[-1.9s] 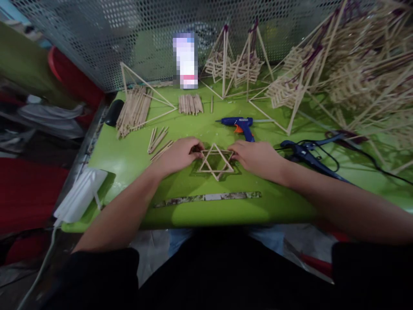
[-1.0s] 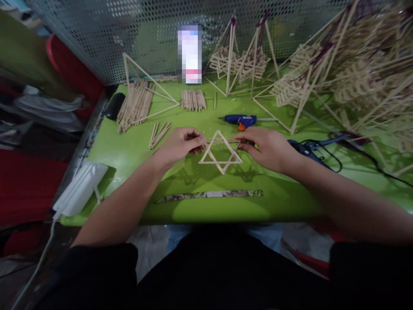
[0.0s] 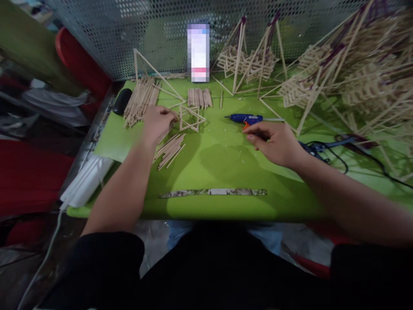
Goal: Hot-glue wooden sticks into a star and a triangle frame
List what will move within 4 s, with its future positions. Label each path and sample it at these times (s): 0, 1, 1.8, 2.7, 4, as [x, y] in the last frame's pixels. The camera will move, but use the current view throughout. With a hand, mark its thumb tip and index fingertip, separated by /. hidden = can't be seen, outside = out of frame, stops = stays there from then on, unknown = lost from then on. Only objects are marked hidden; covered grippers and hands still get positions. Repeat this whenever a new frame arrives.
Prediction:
three short wooden sticks: hidden [164, 132] [161, 132] [160, 115] [175, 113]
left hand: [175, 116]/[175, 116] [170, 130]/[161, 125] [164, 132]/[160, 133] [161, 119]/[162, 122] [177, 114]/[181, 118]
right hand: [246, 137]/[243, 135] [246, 139]/[243, 138] [241, 149]/[241, 148] [223, 175]/[214, 154] [223, 194]/[218, 155]

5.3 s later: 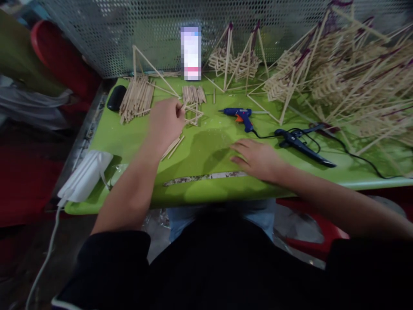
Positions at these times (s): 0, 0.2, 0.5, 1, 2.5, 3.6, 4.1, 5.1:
three short wooden sticks: [182, 108] [185, 108] [188, 108] [190, 108] [192, 112] [194, 113] [194, 114] [199, 118]
left hand: [185, 109]/[186, 115] [186, 111]/[187, 118] [187, 112]/[188, 117] [188, 113]/[189, 119] [193, 114]/[194, 122] [196, 115]/[194, 122] [194, 117]/[194, 124] [194, 123]/[197, 126]
right hand: [230, 159]/[228, 148] [222, 147]/[219, 145] [225, 140]/[223, 144] [232, 127]/[232, 130] [211, 141]/[210, 143] [213, 140]/[213, 144] [206, 159]/[199, 140] [281, 155]/[274, 150]

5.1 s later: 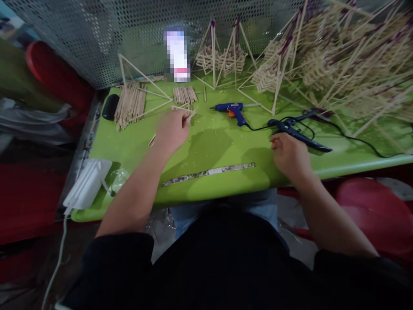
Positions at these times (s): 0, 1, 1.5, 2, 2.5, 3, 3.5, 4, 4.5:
three short wooden sticks: [190, 117] [192, 119] [192, 116] [188, 117] [190, 114] [186, 114] [197, 124] [203, 121] [192, 118]
left hand: [186, 123]/[189, 126] [189, 125]/[190, 128] [190, 122]/[191, 126] [187, 120]/[188, 124] [191, 117]/[190, 122] [186, 118]/[187, 121] [196, 127]/[197, 130] [204, 126]/[202, 127] [193, 119]/[193, 121]
right hand: [276, 145]/[268, 141] [278, 179]/[296, 156] [248, 172]/[239, 158] [218, 161]/[220, 139] [306, 175]/[302, 172] [191, 160]/[193, 136] [322, 194]/[331, 204] [218, 134]/[218, 135] [213, 139]/[210, 144]

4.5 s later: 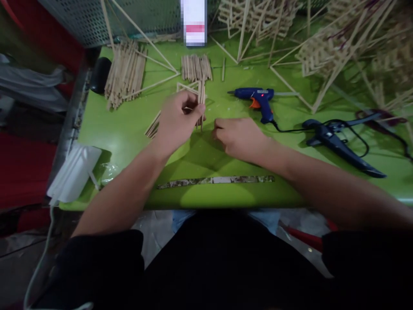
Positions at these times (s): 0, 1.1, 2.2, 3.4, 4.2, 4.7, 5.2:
three short wooden sticks: [201, 105] [201, 105] [207, 107] [200, 98] [203, 101] [220, 120] [225, 129]
left hand: [203, 106]/[202, 109] [202, 106]/[203, 109] [207, 110]/[210, 113] [201, 98]/[202, 101] [201, 97]/[201, 97] [217, 120]/[218, 121] [228, 131]/[223, 132]
right hand: [224, 137]/[219, 140] [221, 136]/[215, 134] outside [203, 198]/[207, 163] [284, 200]/[319, 179] [267, 177]/[266, 165] [226, 136]/[228, 137]

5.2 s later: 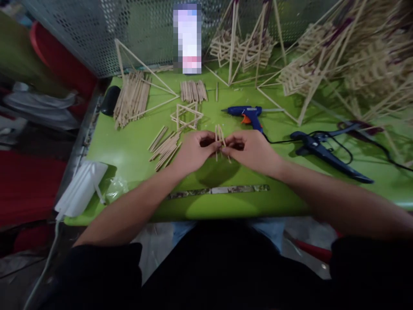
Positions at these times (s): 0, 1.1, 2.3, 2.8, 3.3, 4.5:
three short wooden sticks: [220, 143] [223, 149] [224, 148] [224, 148] [225, 147] [224, 155]
left hand: [223, 144]/[219, 146] [210, 149]/[214, 142] [212, 154]/[216, 152] [213, 153]/[217, 149] [215, 152]/[217, 149] [202, 167]/[211, 169]
right hand: [221, 149]/[224, 149] [244, 145]/[231, 150] [235, 150]/[239, 155] [236, 150]/[239, 155] [236, 150]/[228, 148] [244, 165]/[236, 158]

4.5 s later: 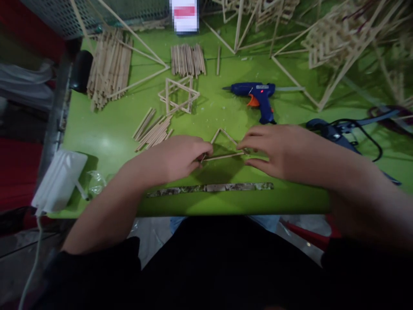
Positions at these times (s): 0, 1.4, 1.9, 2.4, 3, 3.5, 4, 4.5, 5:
left hand: [196, 161]/[207, 163] [198, 157]/[204, 164] [199, 153]/[206, 156] [200, 152]/[207, 156] [206, 150]/[210, 150] [205, 150]/[213, 145] [207, 148]/[212, 147] [204, 141]/[211, 142] [201, 128]/[206, 130]

